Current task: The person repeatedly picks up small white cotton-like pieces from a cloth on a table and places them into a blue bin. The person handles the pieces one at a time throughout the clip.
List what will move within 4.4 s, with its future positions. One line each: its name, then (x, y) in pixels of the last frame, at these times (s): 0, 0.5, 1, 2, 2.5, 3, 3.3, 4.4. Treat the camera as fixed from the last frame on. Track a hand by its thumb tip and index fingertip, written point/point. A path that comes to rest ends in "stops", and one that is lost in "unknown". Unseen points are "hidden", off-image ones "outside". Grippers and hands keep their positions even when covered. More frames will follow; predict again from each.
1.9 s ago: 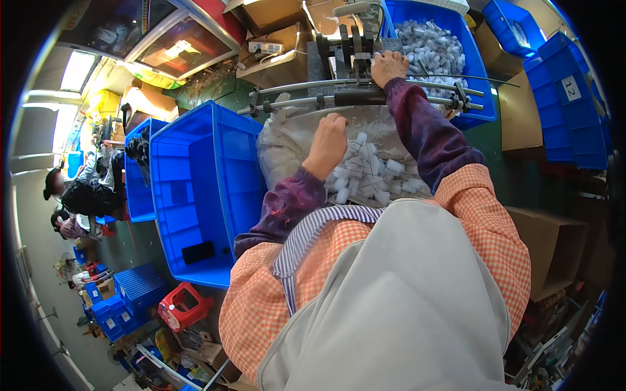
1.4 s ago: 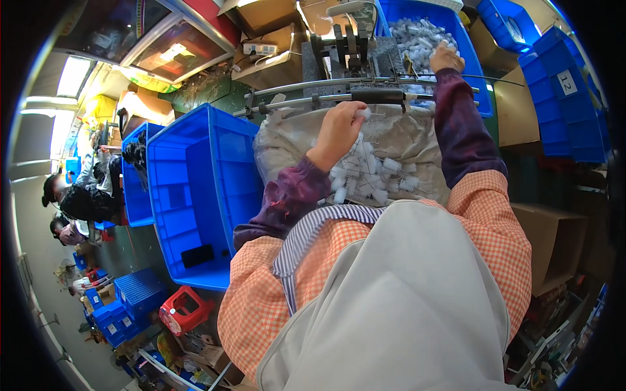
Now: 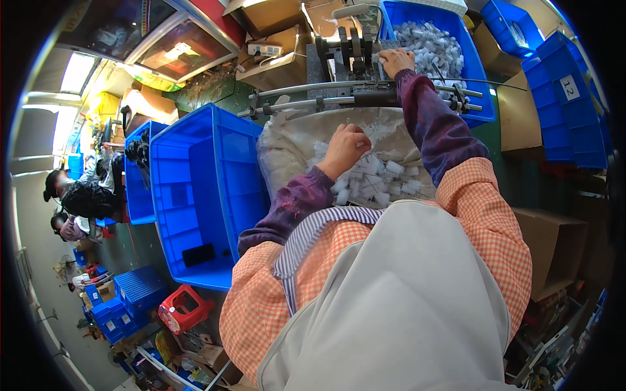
small white bristle brush on wire: hidden hidden (371, 148) (378, 58) (378, 58) (378, 58) (355, 59) (381, 58)
left hand: (367, 147)/(367, 145) (373, 147)/(372, 142) (375, 139)/(375, 133) (367, 153)/(368, 145) (364, 150)/(366, 147) (371, 147)/(384, 136) (370, 142)/(386, 128) (381, 127)/(378, 119)
right hand: (380, 58)/(379, 54) (373, 65)/(379, 61) (387, 63)/(387, 60) (384, 60)/(383, 55) (379, 59)/(377, 56) (383, 65)/(389, 61) (364, 64)/(367, 61) (398, 62)/(395, 58)

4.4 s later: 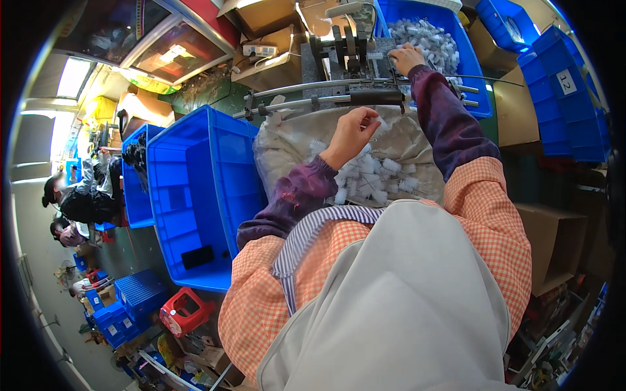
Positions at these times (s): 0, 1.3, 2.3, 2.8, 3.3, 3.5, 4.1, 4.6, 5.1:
small white bristle brush on wire: (382, 125) (374, 57) (363, 57) (368, 56) hidden hidden hidden hidden hidden
small white bristle brush on wire: hidden hidden hidden hidden (371, 125) (381, 116) (378, 56) (372, 56) (372, 56)
left hand: (378, 125)/(375, 117) (358, 156)/(360, 153) (368, 138)/(368, 134) (355, 137)/(363, 128) (366, 128)/(369, 121) (374, 116)/(376, 108) (369, 166)/(371, 157) (367, 156)/(367, 152) (369, 146)/(365, 141)
right hand: (394, 60)/(390, 56) (381, 58)/(378, 55) (370, 63)/(376, 59) (377, 63)/(380, 58) (406, 54)/(404, 50) (412, 72)/(406, 63) (383, 59)/(380, 55) stops

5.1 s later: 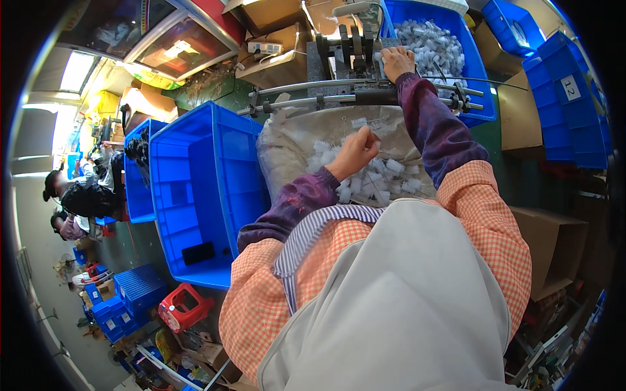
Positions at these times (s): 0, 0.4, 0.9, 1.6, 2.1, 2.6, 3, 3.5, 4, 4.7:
small white bristle brush on wire: hidden hidden (389, 178) (384, 145) (398, 108) (378, 56) (377, 58) (379, 57) (362, 58) hidden
small white bristle brush on wire: hidden hidden hidden hidden hidden hidden hidden hidden (373, 123) (387, 110)
left hand: (374, 146)/(369, 141) (376, 145)/(371, 141) (386, 172)/(386, 169) (377, 135)/(378, 133) (386, 109)/(386, 107) (366, 131)/(367, 125) (374, 133)/(375, 126) (379, 134)/(377, 129) (370, 130)/(376, 122) (383, 112)/(384, 105)
right hand: (386, 60)/(383, 54) (383, 59)/(381, 54) (379, 62)/(386, 59) (400, 58)/(399, 56) (400, 104)/(393, 101) (386, 58)/(384, 55) (385, 58)/(383, 54) (388, 63)/(394, 59) (373, 63)/(376, 59) (417, 78)/(411, 66)

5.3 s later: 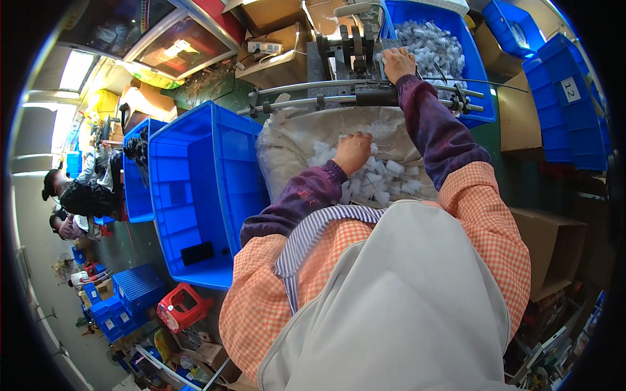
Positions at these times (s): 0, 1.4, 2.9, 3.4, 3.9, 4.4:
small white bristle brush on wire: (379, 57) (360, 58) hidden hidden hidden hidden
small white bristle brush on wire: hidden (366, 119) (380, 57) (379, 57) (380, 58) (367, 58)
left hand: (368, 149)/(365, 142) (365, 129)/(369, 125) (364, 130)/(368, 127) (369, 134)/(373, 125) (371, 137)/(374, 127) (370, 131)/(373, 125)
right hand: (386, 60)/(385, 57) (370, 62)/(374, 59) (387, 61)/(384, 57) (382, 59)/(381, 55) (387, 64)/(392, 60) (378, 63)/(381, 59)

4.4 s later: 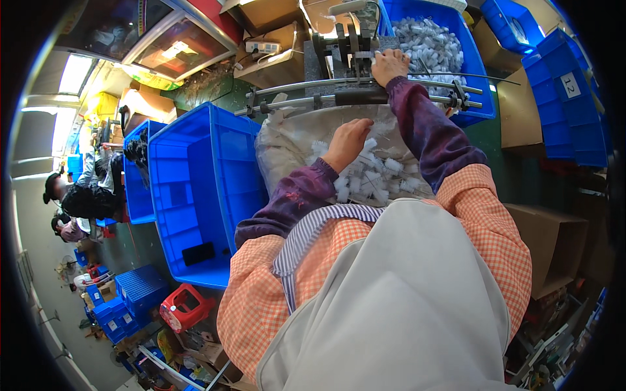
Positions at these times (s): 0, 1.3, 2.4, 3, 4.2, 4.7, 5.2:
small white bristle brush on wire: (373, 127) (377, 55) (365, 56) hidden hidden hidden hidden
small white bristle brush on wire: hidden hidden (373, 121) (397, 113) (377, 55) (380, 55) (354, 56)
left hand: (368, 130)/(372, 123) (367, 150)/(365, 143) (373, 127)/(374, 115) (391, 116)/(388, 107) (387, 155)/(389, 143) (379, 150)/(386, 138) (380, 141)/(382, 135)
right hand: (376, 61)/(378, 57) (382, 56)/(380, 53) (376, 62)/(379, 57) (420, 77)/(416, 65) (380, 55)/(381, 52) (388, 59)/(392, 55) (365, 61)/(369, 57)

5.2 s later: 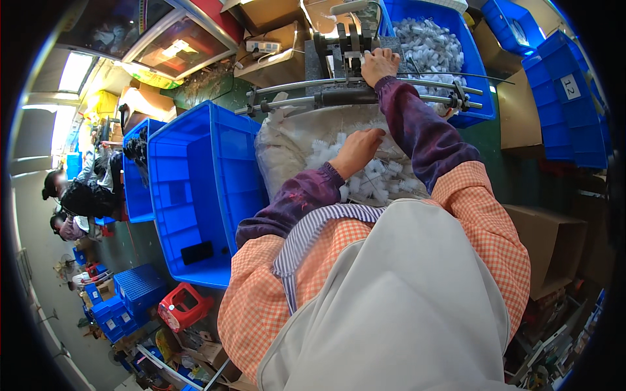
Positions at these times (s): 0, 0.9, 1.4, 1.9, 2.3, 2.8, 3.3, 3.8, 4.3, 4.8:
small white bristle brush on wire: hidden (406, 86) (409, 93) (390, 54) (379, 54) (378, 54) (376, 54) (379, 54) (353, 54) (382, 53)
left hand: (380, 141)/(381, 135) (381, 111)/(382, 105) (365, 206)/(375, 182) (338, 176)/(325, 145) (346, 168)/(347, 151) (334, 155)/(333, 147) (340, 160)/(338, 148) (348, 156)/(347, 140) (346, 141)/(345, 138) (349, 148)/(353, 142)
right hand: (365, 61)/(369, 57) (408, 88)/(403, 74) (411, 96)/(410, 83) (394, 58)/(390, 52) (386, 57)/(383, 51) (384, 56)/(383, 52) (380, 56)/(381, 51) (388, 60)/(393, 56) (364, 61)/(369, 57) (398, 57)/(397, 53)

